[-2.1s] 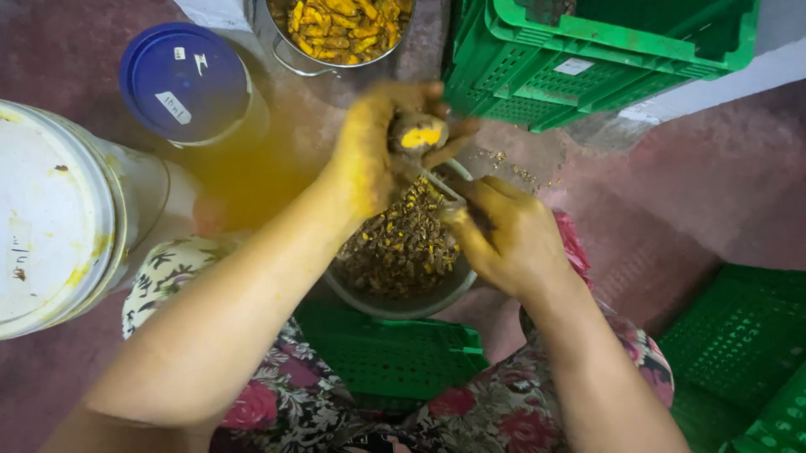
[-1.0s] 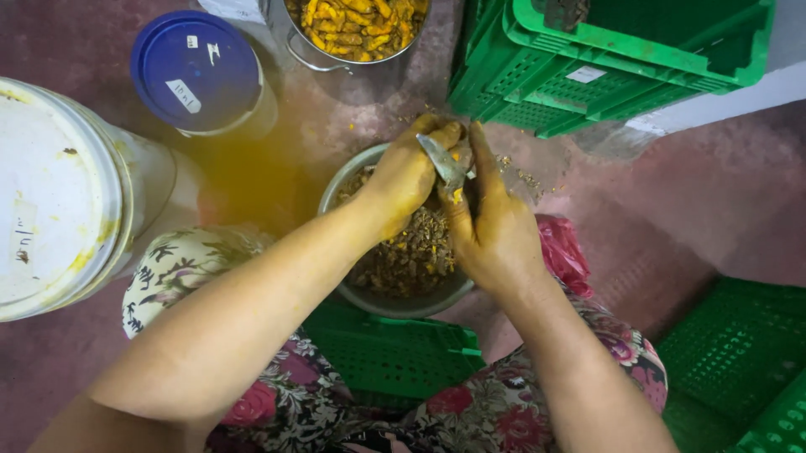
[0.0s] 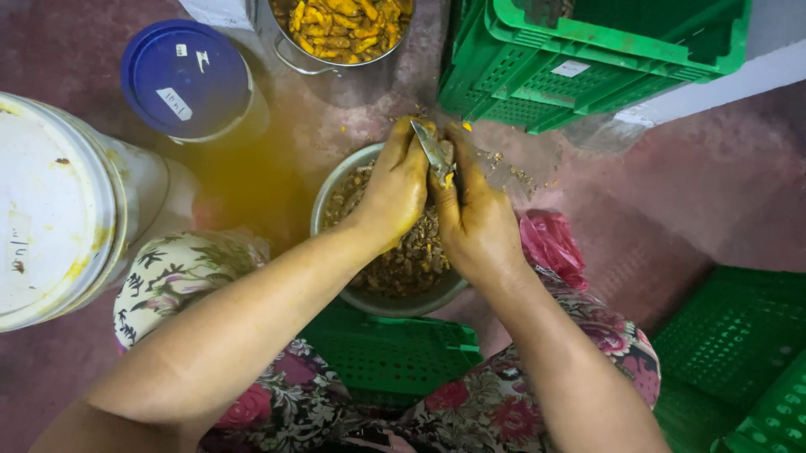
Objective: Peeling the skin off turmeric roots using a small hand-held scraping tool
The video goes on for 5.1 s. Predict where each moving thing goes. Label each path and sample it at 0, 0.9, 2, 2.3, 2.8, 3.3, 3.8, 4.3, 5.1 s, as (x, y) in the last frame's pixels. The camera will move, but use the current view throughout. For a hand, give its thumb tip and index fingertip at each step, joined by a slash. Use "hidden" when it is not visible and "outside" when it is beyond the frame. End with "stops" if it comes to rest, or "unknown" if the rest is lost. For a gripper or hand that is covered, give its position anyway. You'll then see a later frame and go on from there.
knobbly turmeric root: (443, 151) (445, 169) (424, 169) (425, 166) (432, 143) (434, 170) (440, 160) (427, 164) (432, 153)
small peeling knife: (436, 154) (448, 177) (432, 176) (430, 172) (477, 142) (473, 147) (468, 165) (452, 169) (454, 162)
left hand: (436, 142)/(444, 134) (442, 210)/(456, 152) (433, 199)/(444, 158) (431, 186)/(432, 147) (443, 150)/(445, 139) (442, 141)/(448, 145) (419, 91)/(439, 156) (412, 100)/(440, 166) (413, 91)/(422, 160)
right hand: (438, 173)/(449, 121) (447, 192)/(458, 129) (437, 193)/(436, 139) (435, 187)/(434, 139) (470, 154)/(462, 127) (472, 162)/(460, 181) (433, 179)/(442, 156) (418, 183)/(436, 187) (432, 179)/(442, 167)

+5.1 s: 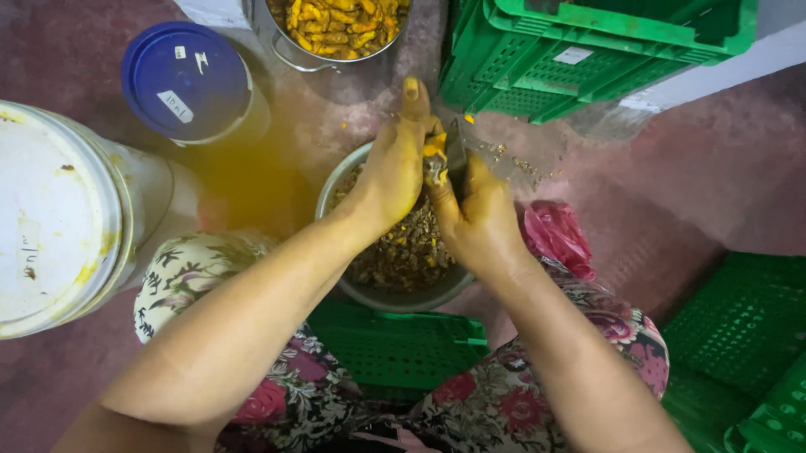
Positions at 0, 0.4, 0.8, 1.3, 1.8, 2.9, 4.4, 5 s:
knobbly turmeric root: (433, 147) (428, 155) (436, 158) (425, 168) (421, 180) (437, 176) (434, 163) (438, 159)
small peeling knife: (456, 156) (444, 163) (430, 167) (449, 166) (439, 181) (459, 164) (448, 172) (462, 165)
left hand: (412, 85)/(424, 154) (428, 105)/(439, 164) (389, 92)/(441, 156) (401, 86)/(436, 159) (419, 100)/(459, 171) (427, 90)/(423, 167) (418, 78)/(445, 150) (403, 80)/(456, 145)
right hand: (435, 173)/(444, 161) (422, 174)/(425, 160) (423, 178)/(418, 188) (432, 196)/(431, 195) (418, 204)/(434, 237) (424, 194)/(430, 180) (424, 196)/(430, 194) (428, 187)/(437, 179)

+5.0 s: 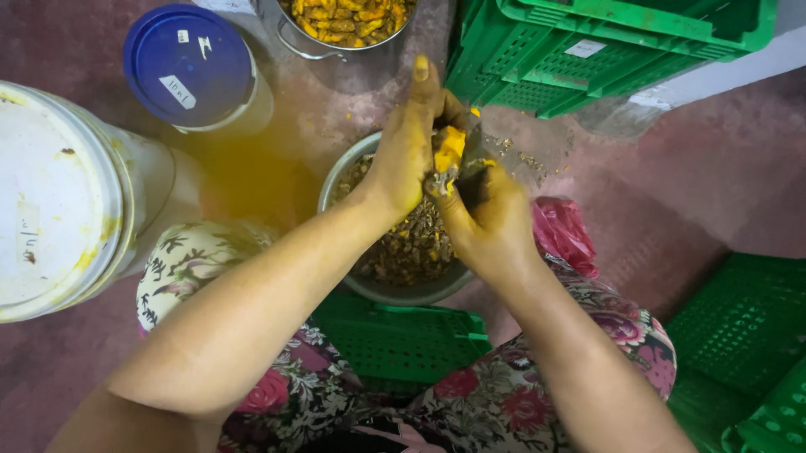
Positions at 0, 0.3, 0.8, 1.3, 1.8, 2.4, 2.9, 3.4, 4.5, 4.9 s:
knobbly turmeric root: (448, 150) (452, 149) (448, 155) (442, 149) (438, 140) (420, 120) (422, 130) stops
small peeling knife: (471, 157) (474, 164) (464, 165) (455, 164) (430, 165) (432, 171) (429, 177) (442, 159) (436, 162) (432, 170)
left hand: (415, 66)/(467, 136) (425, 62)/(465, 138) (429, 70)/(462, 145) (416, 84)/(456, 136) (424, 68)/(456, 105) (400, 58)/(427, 98) (383, 69)/(433, 110) (388, 82)/(418, 112) (382, 76)/(411, 109) (395, 88)/(396, 73)
right hand: (436, 179)/(445, 171) (437, 178)/(442, 168) (439, 188)/(445, 192) (443, 170)/(443, 192) (423, 177)/(433, 191) (444, 197)/(459, 130) (431, 194)/(447, 128) (445, 168)/(440, 119) (441, 174)/(438, 127) (436, 183)/(438, 128)

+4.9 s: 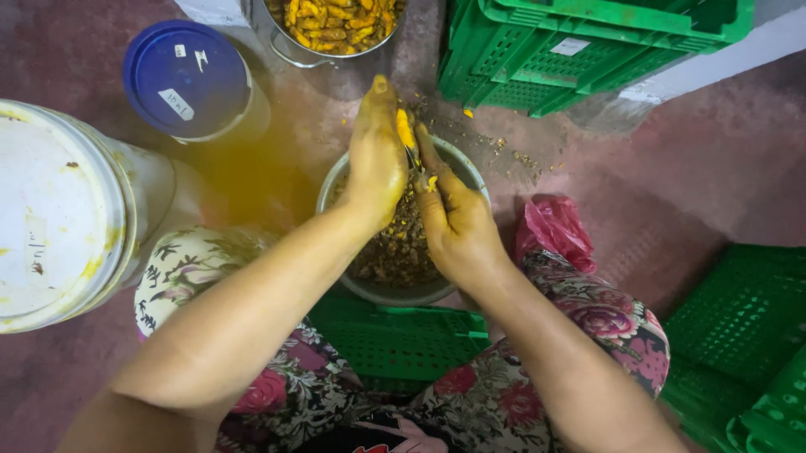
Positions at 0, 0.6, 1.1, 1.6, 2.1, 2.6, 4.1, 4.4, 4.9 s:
small peeling knife: (417, 169) (442, 152) (419, 165) (418, 164) (418, 169) (421, 168) (428, 159) (416, 166) (428, 157)
left hand: (380, 91)/(382, 77) (383, 67)/(401, 108) (411, 90)/(418, 99) (414, 87)/(418, 116) (429, 88)/(437, 114) (420, 101)/(427, 126) (388, 80)/(398, 76) (365, 66)/(401, 125) (362, 68)/(400, 129)
right hand: (422, 181)/(421, 128) (443, 162)/(441, 185) (418, 177)/(433, 113) (415, 172)/(419, 116) (420, 182)/(426, 118) (419, 174)/(421, 123) (432, 166)/(423, 112) (417, 174)/(427, 114) (427, 158)/(427, 111)

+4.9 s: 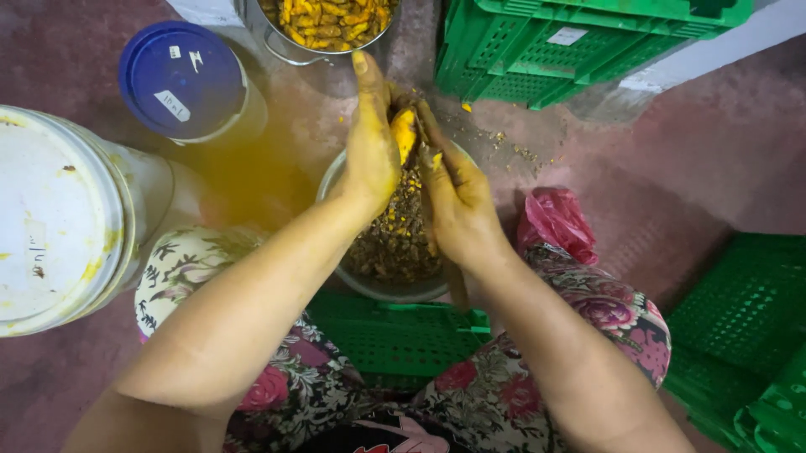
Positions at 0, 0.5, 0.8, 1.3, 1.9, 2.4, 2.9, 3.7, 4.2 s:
knobbly turmeric root: (403, 133) (411, 134) (409, 138) (414, 136) (424, 136) (396, 117) (392, 118) (395, 133) (413, 141)
small peeling knife: (424, 151) (418, 156) (423, 143) (429, 142) (425, 152) (455, 175) (452, 161) (447, 209) (466, 136)
left hand: (354, 62)/(395, 123) (370, 66)/(391, 132) (371, 70)/(393, 134) (382, 58)/(413, 106) (415, 93)/(417, 57) (398, 57)/(416, 87) (397, 90)/(394, 99) (401, 106)/(417, 106) (415, 102)/(431, 110)
right hand: (423, 153)/(423, 105) (421, 165)/(429, 109) (427, 155)/(428, 108) (430, 155)/(430, 104) (428, 160)/(430, 111) (446, 157)/(454, 206) (440, 181)/(434, 147) (458, 233)/(446, 218) (465, 156)/(465, 161)

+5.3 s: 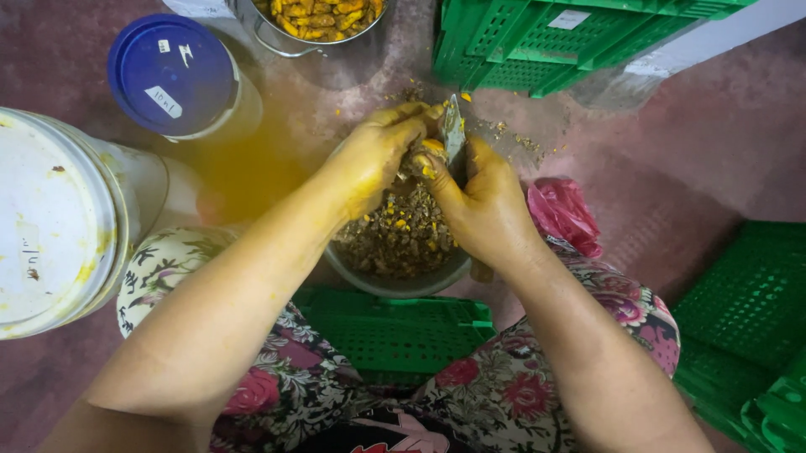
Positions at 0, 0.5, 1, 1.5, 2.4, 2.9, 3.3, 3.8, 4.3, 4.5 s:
knobbly turmeric root: (429, 145) (430, 137) (428, 131) (431, 126) (425, 133) (428, 140) (433, 136) (432, 137) (434, 135) (425, 133)
small peeling knife: (455, 133) (450, 136) (446, 133) (463, 120) (449, 133) (447, 131) (430, 135) (423, 139) (430, 151) (420, 165)
left hand: (435, 122)/(448, 111) (434, 109)/(446, 107) (426, 102)/(434, 116) (432, 85)/(443, 97) (431, 100)/(446, 101) (436, 109)/(451, 108) (426, 109)/(440, 107) (432, 101)/(436, 96) (437, 96)/(444, 101) (426, 88)/(436, 109)
right hand: (413, 147)/(437, 162) (422, 148)/(444, 168) (432, 156)/(441, 156) (436, 141)/(445, 128) (402, 147)/(438, 131) (405, 159)/(440, 131) (408, 158)/(428, 148) (406, 155)/(414, 180) (418, 159)/(428, 173) (421, 175)/(434, 171)

